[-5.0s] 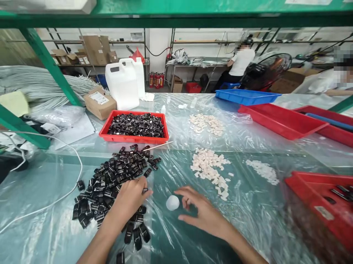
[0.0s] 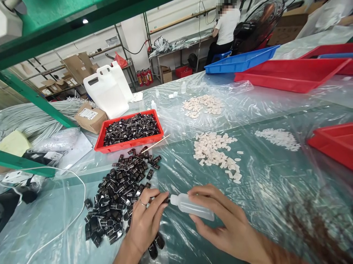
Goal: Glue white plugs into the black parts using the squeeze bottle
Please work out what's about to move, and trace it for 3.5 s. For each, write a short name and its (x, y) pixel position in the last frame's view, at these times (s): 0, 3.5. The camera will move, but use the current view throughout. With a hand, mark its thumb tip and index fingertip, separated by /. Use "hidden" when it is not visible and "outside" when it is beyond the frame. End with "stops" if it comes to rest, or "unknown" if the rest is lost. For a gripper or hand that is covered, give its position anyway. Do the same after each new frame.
translucent squeeze bottle: (192, 207) (179, 196)
small black plastic part: (165, 200) (184, 222)
left hand: (162, 205)/(166, 194) (184, 227)/(188, 224)
right hand: (196, 212)/(186, 202) (198, 233)/(184, 235)

